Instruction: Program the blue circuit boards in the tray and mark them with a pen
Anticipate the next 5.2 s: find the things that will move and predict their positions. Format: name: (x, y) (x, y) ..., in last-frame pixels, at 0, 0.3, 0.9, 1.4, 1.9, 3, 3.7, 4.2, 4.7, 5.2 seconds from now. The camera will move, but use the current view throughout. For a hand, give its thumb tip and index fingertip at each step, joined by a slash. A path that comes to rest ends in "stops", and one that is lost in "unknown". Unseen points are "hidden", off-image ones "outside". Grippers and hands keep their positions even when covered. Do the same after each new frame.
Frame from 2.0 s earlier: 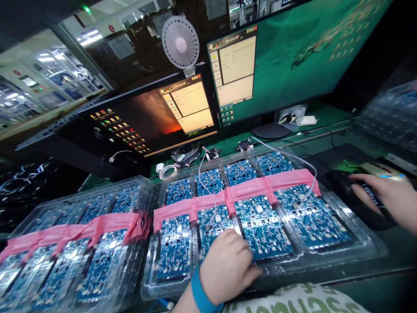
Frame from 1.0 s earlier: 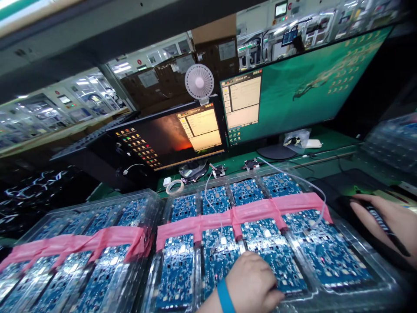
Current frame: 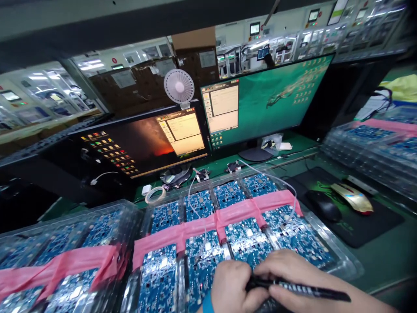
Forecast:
black marker pen: (303, 290) (346, 234) (317, 229) (336, 236) (226, 250) (248, 263) (313, 253) (281, 222) (275, 225) (296, 194)
black pen cap: (254, 283) (253, 276) (255, 275) (258, 276) (224, 298) (211, 287) (279, 256) hidden hidden hidden
long white programming cable: (275, 177) (275, 177) (275, 177) (275, 177) (275, 177) (275, 177) (275, 177) (275, 177) (274, 175) (282, 158)
left hand: (269, 294)/(249, 287) (262, 282)/(252, 281) (262, 281)/(253, 280) (263, 283)/(258, 278) (225, 302)/(225, 293) (213, 293)/(212, 283) (282, 282)/(274, 255) (305, 291)/(289, 255) (314, 297)/(293, 257) (314, 298)/(291, 261)
right hand: (275, 288)/(260, 281) (313, 221)/(317, 229) (304, 224)/(296, 218) (313, 224)/(302, 217) (218, 251)/(214, 252) (236, 254)/(236, 269) (291, 242)/(273, 237) (285, 226)/(286, 229) (287, 229)/(285, 229) (300, 200)/(301, 200)

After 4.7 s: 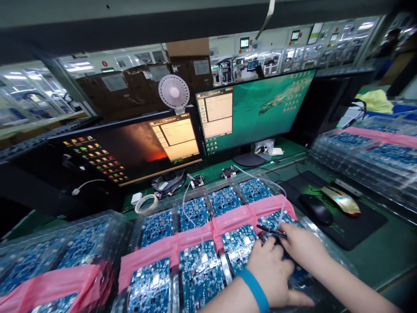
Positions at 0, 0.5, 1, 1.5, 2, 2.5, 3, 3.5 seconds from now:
black marker pen: (272, 231) (291, 199) (291, 185) (257, 227) (233, 307) (234, 307) (234, 309) outside
long white programming cable: (268, 181) (276, 163) (264, 169) (271, 174) stops
left hand: (317, 308)/(292, 265) (316, 309)/(291, 269) outside/(292, 268) (247, 297)/(231, 304) (192, 284)/(183, 295) (195, 285)/(186, 293) (194, 284)/(188, 290) (187, 279)/(191, 285)
right hand: (284, 235)/(282, 236) (295, 205)/(296, 205) (292, 190)/(292, 184) (265, 233)/(248, 222) outside/(223, 310) outside/(218, 307) (243, 305)/(219, 307) (238, 312)/(225, 306)

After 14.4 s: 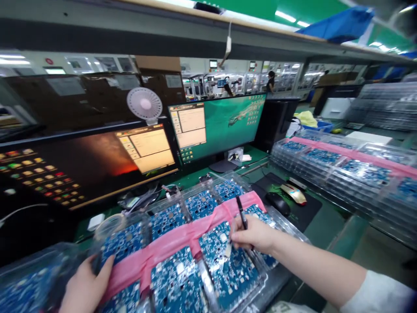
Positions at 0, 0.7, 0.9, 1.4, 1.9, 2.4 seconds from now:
black marker pen: (243, 217) (199, 190) (198, 196) stops
long white programming cable: (225, 196) (210, 168) (210, 170) (211, 173) (210, 172) (215, 175)
right hand: (230, 238)/(232, 240) (199, 198)/(201, 200) (199, 202)/(202, 204) (199, 203)/(203, 204) (196, 207)/(202, 208) (198, 206)/(202, 207)

